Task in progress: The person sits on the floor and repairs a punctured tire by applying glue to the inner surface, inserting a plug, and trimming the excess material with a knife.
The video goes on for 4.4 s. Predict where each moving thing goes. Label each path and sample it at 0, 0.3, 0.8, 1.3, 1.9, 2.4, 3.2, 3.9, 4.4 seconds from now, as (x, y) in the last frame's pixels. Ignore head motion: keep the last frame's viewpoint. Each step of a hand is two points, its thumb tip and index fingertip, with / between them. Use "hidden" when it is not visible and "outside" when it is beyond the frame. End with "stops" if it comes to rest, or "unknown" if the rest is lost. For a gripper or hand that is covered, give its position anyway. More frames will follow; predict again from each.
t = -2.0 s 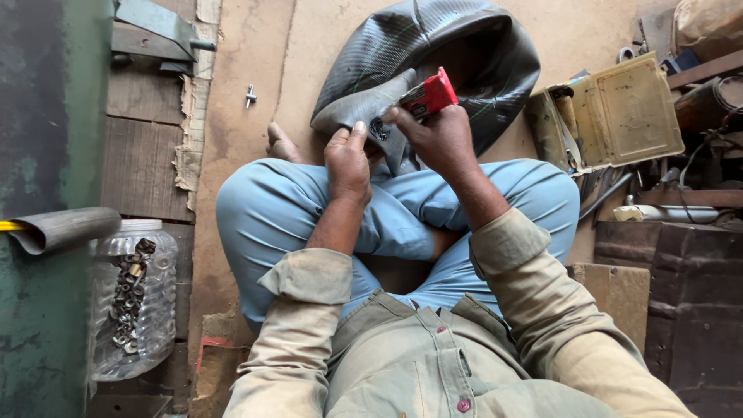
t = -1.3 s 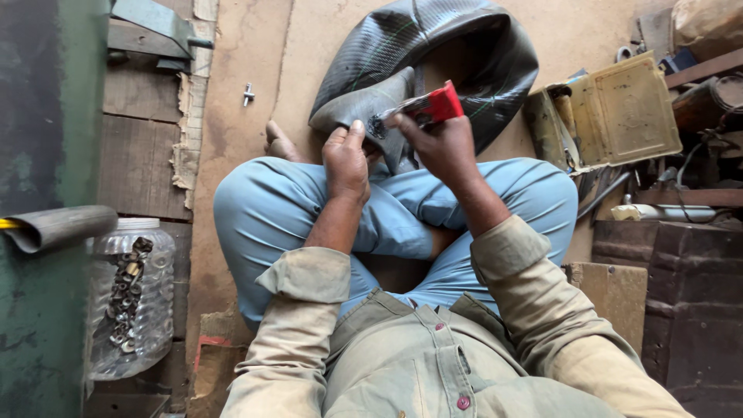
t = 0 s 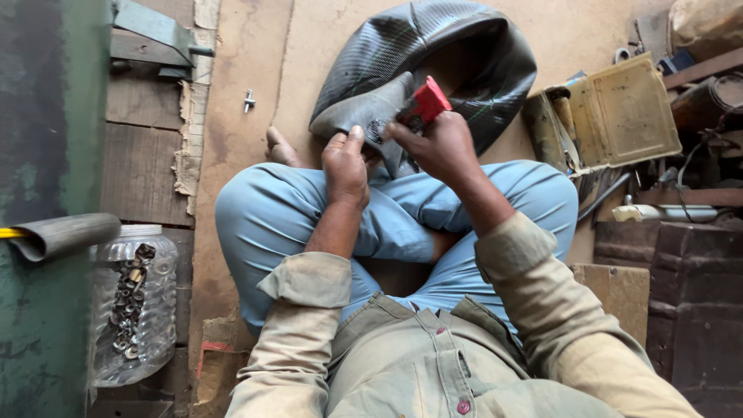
red glue tube: (421, 106) (418, 111) (440, 112) (713, 116) (625, 126) (607, 135) (566, 131) (567, 136) (568, 140)
left hand: (356, 126)/(365, 135) (357, 124)/(366, 136) (354, 128)/(364, 134) (352, 136)/(352, 131) (563, 138)/(570, 128) (567, 159)/(559, 146) (558, 154)/(548, 153) (559, 152)/(547, 153) (562, 152)/(556, 147)
right hand: (387, 127)/(398, 121) (386, 128)/(395, 122) (408, 132)/(416, 131) (696, 115)/(681, 117) (631, 139)/(636, 143) (617, 147)/(619, 150) (587, 123)/(587, 123) (546, 105)/(541, 104) (572, 105)/(577, 101)

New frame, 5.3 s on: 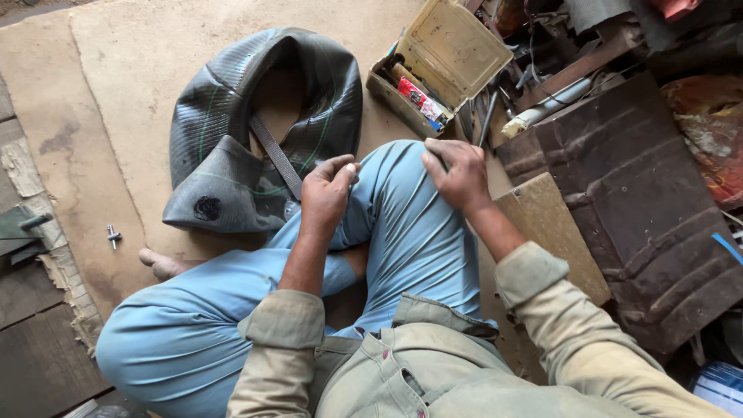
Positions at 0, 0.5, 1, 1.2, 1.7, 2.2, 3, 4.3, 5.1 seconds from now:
small blue tire patch: (426, 120) (445, 153) (393, 188) (339, 197) (308, 197) (306, 198) (300, 205) (291, 194) (297, 194)
left hand: (352, 165)/(353, 156) (320, 197)/(321, 186) (312, 199)/(312, 184) (311, 201)/(318, 195) (300, 205)/(307, 203) (300, 207)/(307, 203) (297, 209)/(297, 208) (288, 204)/(289, 205) (278, 199)/(281, 184)
right hand: (424, 158)/(427, 145) (447, 153)/(447, 143) (400, 184)/(396, 180) (347, 185)/(340, 186) (318, 185)/(311, 182) (314, 186)/(307, 182) (306, 195)/(302, 193) (342, 124)/(333, 124) (303, 196)/(298, 174)

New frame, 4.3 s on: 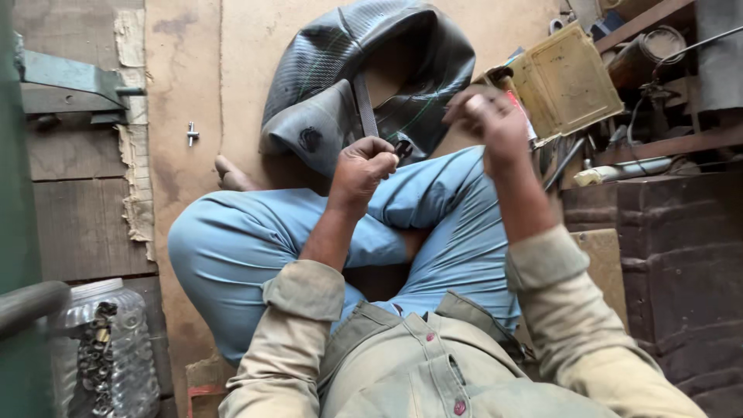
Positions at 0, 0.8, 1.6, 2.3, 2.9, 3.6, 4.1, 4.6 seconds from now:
small blue tire patch: (402, 150) (415, 150) (409, 153) (406, 147) (398, 145) (397, 150) (393, 151) (380, 152)
left hand: (395, 158)/(396, 159) (397, 148)/(400, 136) (402, 151)/(400, 135) (398, 145)/(402, 146) (386, 142)/(377, 134) (388, 142)/(377, 130) (386, 145)/(375, 133) (377, 146)/(367, 135)
right hand: (477, 103)/(468, 100) (425, 153)/(423, 133) (422, 151)/(416, 147) (410, 147)/(411, 139) (412, 152)/(413, 140) (413, 141)/(405, 149) (485, 119)/(476, 120) (415, 157)/(415, 146)

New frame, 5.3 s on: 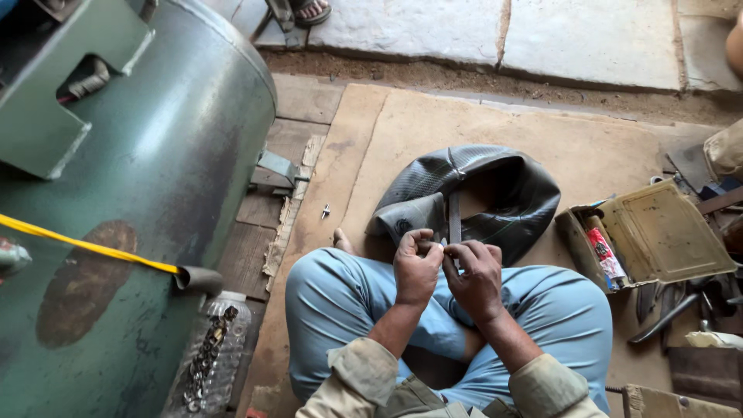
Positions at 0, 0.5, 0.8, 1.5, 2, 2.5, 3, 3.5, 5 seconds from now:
black rubber inner tube: (467, 207) (467, 207) (467, 207) (460, 207) (458, 216) (461, 208) (455, 205) (454, 194) (454, 199)
small blue tire patch: (443, 245) (464, 235) (466, 239) (471, 224) (479, 211) (464, 214) (441, 210) (460, 192) (459, 193)
left hand: (440, 244)/(433, 234) (366, 216)/(361, 217) (369, 223)/(371, 227) (383, 220)/(393, 223) (383, 228)/(393, 228) (390, 225)/(399, 224) (391, 229)/(402, 227) (397, 231)/(408, 231) (396, 227)/(407, 222)
right hand: (445, 255)/(448, 250) (463, 240)/(466, 231) (466, 242)/(467, 238) (468, 228)/(471, 223) (483, 212)/(485, 206) (461, 219)/(461, 214) (435, 213)/(439, 208) (454, 189)/(458, 188) (454, 186)/(458, 185)

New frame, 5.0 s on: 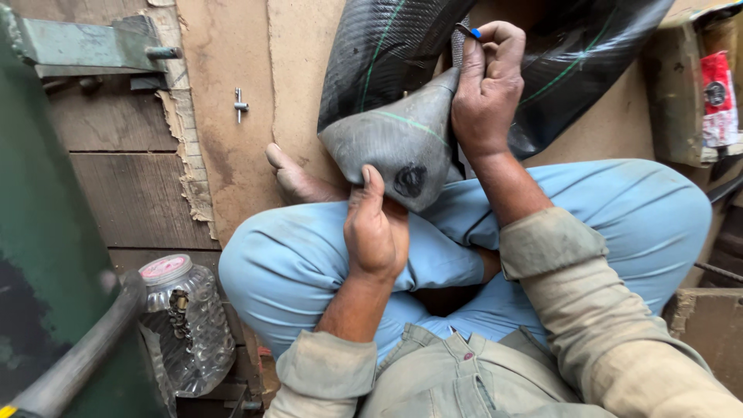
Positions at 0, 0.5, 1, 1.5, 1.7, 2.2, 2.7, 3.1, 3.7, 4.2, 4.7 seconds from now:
black rubber inner tube: (470, 75) (486, 78) (490, 84) (500, 97) (500, 97) (500, 97) (500, 97) (487, 89) (465, 69) (452, 74) (452, 74)
red glue tube: (717, 99) (717, 99) (717, 99) (717, 99) (717, 99) (717, 99) (717, 99) (717, 90) (551, 168) (435, 149) (457, 120)
small blue tire patch: (474, 33) (512, 74) (446, 173) (664, 148) (558, 183) (651, 235) (669, 247) stops
left hand: (366, 169)/(385, 148) (352, 161)/(373, 145) (348, 164)/(370, 140) (376, 181)/(359, 179) (395, 200)/(386, 205) (417, 221)/(421, 221) (327, 202)/(328, 203) (318, 175)/(323, 168) (360, 170)/(378, 164) (356, 170)/(377, 178) (357, 172)/(377, 178)
right hand: (470, 38)/(479, 34) (511, 97)/(517, 92) (456, 209)/(457, 201) (674, 193)/(677, 183) (581, 222)/(591, 219) (663, 274)/(683, 278) outside (730, 112)/outside (492, 213)/(500, 183) (392, 209)/(397, 188) (398, 205)/(406, 185)

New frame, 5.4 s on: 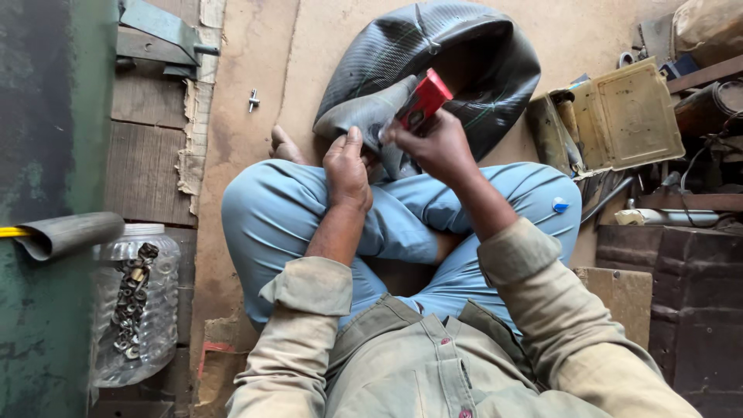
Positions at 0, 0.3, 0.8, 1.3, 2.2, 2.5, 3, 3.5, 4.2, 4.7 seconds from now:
black rubber inner tube: (427, 81) (430, 83) (431, 84) (436, 92) (451, 89) (452, 89) (446, 90) (439, 99) stops
red glue tube: (419, 103) (423, 103) (440, 88) (607, 80) (576, 142) hidden hidden hidden hidden hidden
yellowish plastic toolbox with hinged lid: (602, 120) (602, 120) (602, 120) (602, 120) (600, 127) (577, 128) (602, 137) (635, 149) stops
left hand: (354, 127)/(367, 135) (355, 124)/(368, 131) (356, 124)/(366, 133) (352, 126)/(361, 135) (350, 124)/(361, 118) stops
right hand: (393, 126)/(401, 118) (397, 123)/(404, 116) (405, 118)/(412, 112) (594, 97)/(583, 94) (706, 165)/(669, 157) (578, 148)/(618, 126) (567, 170)/(618, 139) (585, 214)/(589, 200) (575, 215)/(581, 203) (575, 215)/(582, 209)

